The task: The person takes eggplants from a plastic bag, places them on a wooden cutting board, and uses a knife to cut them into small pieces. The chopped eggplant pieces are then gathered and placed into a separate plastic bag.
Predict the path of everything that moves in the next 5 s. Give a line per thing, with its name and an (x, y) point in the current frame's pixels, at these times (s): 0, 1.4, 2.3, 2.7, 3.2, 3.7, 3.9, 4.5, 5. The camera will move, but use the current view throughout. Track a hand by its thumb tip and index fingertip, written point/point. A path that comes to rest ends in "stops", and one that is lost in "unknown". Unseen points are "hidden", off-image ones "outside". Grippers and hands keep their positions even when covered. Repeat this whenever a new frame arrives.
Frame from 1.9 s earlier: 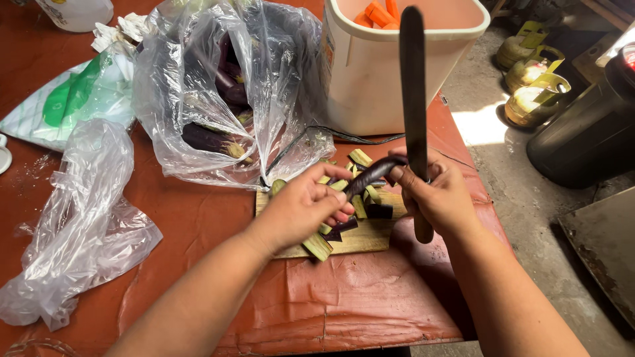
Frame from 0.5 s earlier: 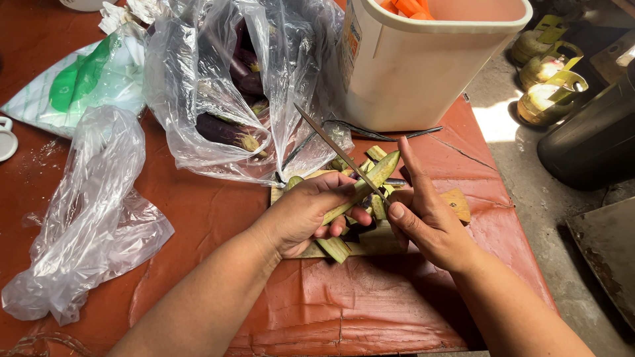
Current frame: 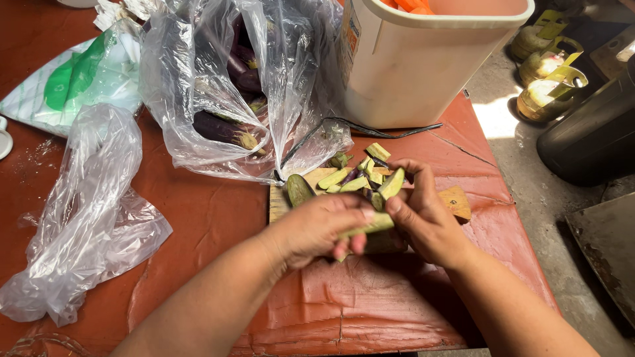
long kitchen knife: hidden (347, 171) (373, 185) (380, 178) (410, 152) (483, 197) (492, 225) (471, 216) (468, 216)
narrow eggplant strip: (365, 225) (376, 181) hidden hidden hidden hidden hidden hidden hidden
lengthwise eggplant half: (301, 193) (301, 193) (325, 214) (330, 209) (307, 151) (284, 155) (282, 147) (266, 155) (266, 155)
left hand: (370, 213)/(374, 219) (360, 193)/(347, 179) (323, 218)/(294, 173) (316, 212)/(306, 191) (298, 174)/(290, 154) (279, 162)/(269, 147) (283, 155)/(275, 139) (313, 184)/(329, 185) (307, 177)/(320, 173)
right hand: (393, 201)/(392, 169) (382, 206)/(387, 158) (390, 185)/(378, 163) (401, 179)/(380, 162) (433, 167)/(416, 151) (488, 196)/(498, 195) (486, 237)/(513, 216) (463, 221)/(492, 204) (362, 157)/(371, 147)

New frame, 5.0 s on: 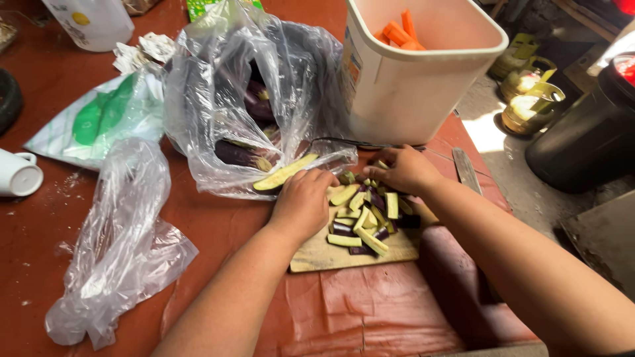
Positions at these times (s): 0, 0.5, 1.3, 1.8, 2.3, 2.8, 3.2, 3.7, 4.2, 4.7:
small clear plastic bag: (122, 244) (122, 244) (122, 244) (127, 223) (260, 148) (273, 179) (263, 191) (287, 173) (280, 163) (280, 164)
handful of chopped eggplant pieces: (363, 215) (359, 210) (352, 220) (348, 223) (355, 212) (392, 158) (311, 176) (287, 161) stops
left hand: (322, 190)/(334, 186) (334, 198)/(343, 191) (344, 197)/(333, 181) (131, 211)/(93, 172) (277, 177)/(303, 158) (305, 220)/(319, 207) (322, 234)/(335, 227) (309, 238)/(310, 227) (282, 184)/(279, 191) (289, 194)/(281, 201)
right hand: (369, 170)/(376, 160) (361, 171)/(364, 171) (338, 247)/(342, 189) (335, 229)/(327, 199) (344, 213)/(337, 196) (377, 153)/(372, 144) (299, 179)/(291, 173) (307, 132)/(304, 131) (352, 177)/(355, 168) (382, 194)/(380, 182)

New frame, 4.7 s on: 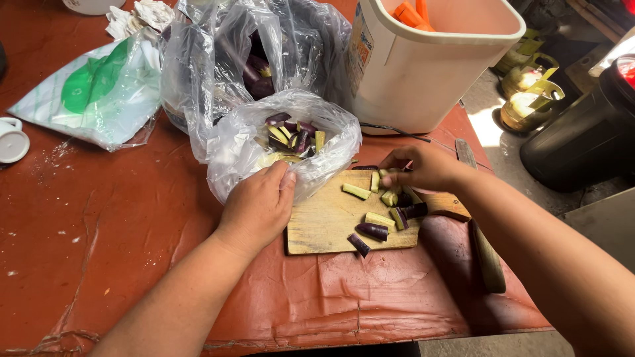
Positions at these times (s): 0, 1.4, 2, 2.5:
small pile of chopped eggplant pieces: (385, 206) (382, 206) (373, 205) (365, 206)
right hand: (385, 181)/(383, 170) (374, 169)/(366, 159) (375, 225)/(366, 178) (351, 235)/(349, 178)

